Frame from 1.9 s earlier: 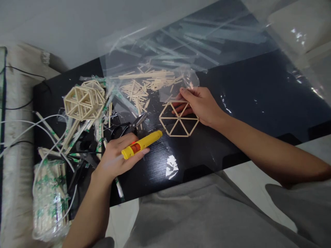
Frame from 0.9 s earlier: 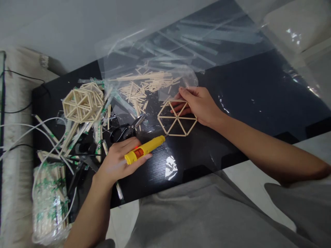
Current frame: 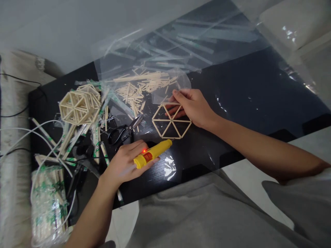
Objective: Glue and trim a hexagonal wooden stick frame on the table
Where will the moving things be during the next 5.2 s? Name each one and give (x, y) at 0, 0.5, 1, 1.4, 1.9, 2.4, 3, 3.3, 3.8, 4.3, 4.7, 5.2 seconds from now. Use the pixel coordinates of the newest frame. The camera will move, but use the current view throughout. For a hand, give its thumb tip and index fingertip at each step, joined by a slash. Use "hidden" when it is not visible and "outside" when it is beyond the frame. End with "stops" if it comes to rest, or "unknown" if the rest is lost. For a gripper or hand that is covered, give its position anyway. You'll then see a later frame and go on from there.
yellow hot glue gun: (153, 154) (157, 154) (112, 142) (73, 135) (80, 132) (79, 131) (90, 128) (92, 128) (95, 126) (99, 126) (106, 125) (108, 125)
hexagonal stick frame with clear film: (172, 121) (171, 121) (171, 124) (168, 126) (170, 126) (157, 141) stops
left hand: (156, 158)/(148, 159) (159, 158)/(152, 160) (122, 146)/(129, 142) (82, 134)/(99, 133) (86, 133)/(103, 132) (83, 131)/(104, 134) (97, 129)/(107, 138) (98, 129)/(109, 136) (103, 128)/(112, 136) (106, 128)/(114, 137) (112, 128)/(119, 131) (113, 129)/(118, 130)
right hand: (168, 87)/(171, 101) (168, 89)/(171, 102) (167, 93)/(169, 104) (172, 85)/(162, 108) (163, 118)/(162, 107) (181, 172)/(171, 171) (161, 160)/(148, 146) (160, 157)/(148, 143) (161, 154)/(148, 143) (160, 155)/(148, 143) (160, 156)/(149, 142) (159, 158)/(148, 142)

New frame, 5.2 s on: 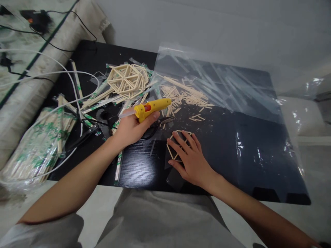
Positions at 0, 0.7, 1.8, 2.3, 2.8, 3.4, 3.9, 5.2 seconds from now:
left hand: (157, 114)/(155, 117) (158, 114)/(154, 120) (161, 116)/(152, 121) stops
right hand: (170, 159)/(167, 140) (170, 157)/(168, 138) (172, 153)/(168, 138) (186, 142)/(181, 131) (172, 156)/(169, 137) (170, 155)/(165, 140) (170, 155)/(165, 140) (172, 158)/(171, 135)

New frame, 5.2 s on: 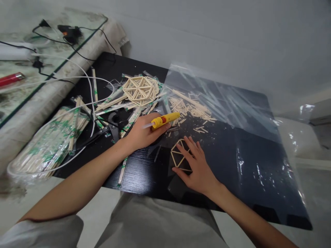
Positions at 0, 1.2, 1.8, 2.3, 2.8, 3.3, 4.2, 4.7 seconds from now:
yellow hot glue gun: (165, 120) (157, 115) (154, 115) (155, 114) (155, 115) (152, 112) (165, 139) (165, 140)
hexagonal stick frame with clear film: (185, 155) (186, 145) (175, 143) (175, 143) (175, 143) (187, 134) (209, 123) (210, 123)
left hand: (169, 125)/(160, 128) (167, 119)/(164, 121) (171, 128)/(160, 124) (171, 128)/(160, 124) (170, 127)/(160, 125) (165, 113)/(159, 120) (175, 145)/(164, 145) (175, 145)/(162, 146)
right hand: (175, 166)/(177, 143) (206, 136)/(175, 130) (186, 164)/(200, 124) (177, 167)/(177, 143) (180, 158)/(177, 143) (193, 139)/(190, 136) (210, 134)/(207, 128) (210, 134)/(207, 129)

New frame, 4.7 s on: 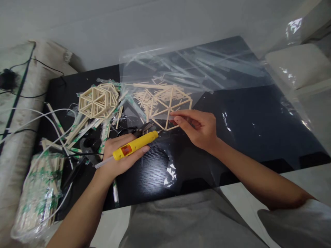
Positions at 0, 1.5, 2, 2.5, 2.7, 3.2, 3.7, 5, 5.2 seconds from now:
yellow hot glue gun: (135, 146) (126, 137) (131, 139) (149, 147) (150, 147) (148, 147) (145, 146) (139, 142) (136, 137)
hexagonal stick frame with clear film: (170, 108) (170, 108) (170, 106) (159, 117) (159, 117) (160, 114) (163, 110) (169, 104) (170, 103)
left hand: (148, 146)/(135, 153) (138, 136)/(131, 142) (141, 140)/(136, 138) (158, 150)/(150, 150) (158, 149)/(149, 150) (157, 147)/(145, 152) (154, 146)/(140, 154) (148, 143)/(134, 151) (144, 139)/(134, 145)
right hand: (175, 119)/(170, 115) (176, 118)/(170, 114) (176, 111)/(171, 110) (168, 119)/(160, 119) (167, 121)/(159, 119) (170, 117)/(161, 116) (172, 115)/(163, 115) (177, 108)/(169, 109) (180, 107)/(171, 106)

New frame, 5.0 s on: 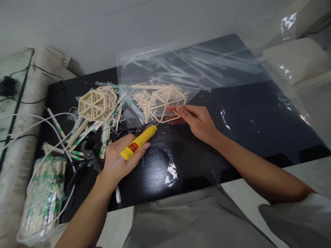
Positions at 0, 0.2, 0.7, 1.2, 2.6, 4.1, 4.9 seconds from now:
yellow hot glue gun: (139, 143) (136, 138) (100, 124) (97, 121) (109, 122) (62, 105) (63, 109)
hexagonal stick frame with clear film: (167, 104) (168, 103) (154, 124) (185, 169) (170, 162) stops
left hand: (147, 143)/(134, 152) (144, 140)/(134, 146) (107, 124)/(108, 131) (103, 122)/(100, 134) (114, 122)/(108, 135) (73, 107)/(58, 103) (161, 174)/(162, 158)
right hand: (175, 107)/(167, 109) (177, 106)/(169, 106) (166, 132)/(158, 118) (172, 156)/(184, 162) (169, 176)/(157, 171) (167, 180)/(155, 173) (175, 176)/(160, 155)

